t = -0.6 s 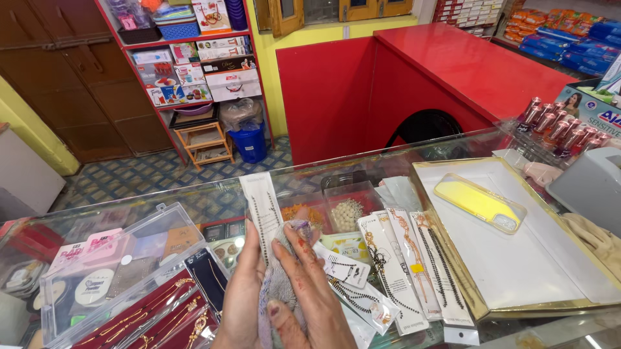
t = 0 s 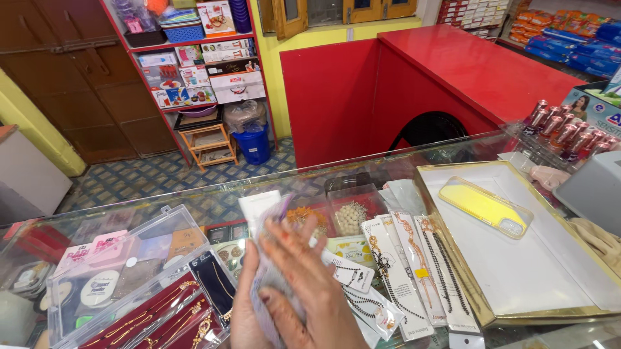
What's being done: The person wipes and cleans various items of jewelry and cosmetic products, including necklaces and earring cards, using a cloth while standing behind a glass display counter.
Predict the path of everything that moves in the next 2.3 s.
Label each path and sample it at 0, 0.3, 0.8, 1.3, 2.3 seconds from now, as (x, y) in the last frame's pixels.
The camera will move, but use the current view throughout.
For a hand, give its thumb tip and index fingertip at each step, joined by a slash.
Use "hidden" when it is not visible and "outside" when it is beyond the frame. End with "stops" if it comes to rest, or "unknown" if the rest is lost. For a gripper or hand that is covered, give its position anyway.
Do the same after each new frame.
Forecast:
black bead necklace on white card: (260, 215) (216, 246) (197, 270) (185, 294) (149, 321)
grey-purple cloth: (269, 273) (259, 298) (281, 317) (282, 294) (211, 311)
left hand: (251, 244)/(288, 215) (202, 237)/(232, 193) (145, 264)/(167, 216) (118, 300)/(79, 287) outside
right hand: (267, 288)/(267, 242) (264, 323)/(255, 280) (278, 306)/(276, 288) (272, 282)/(268, 281) (217, 316)/(204, 286)

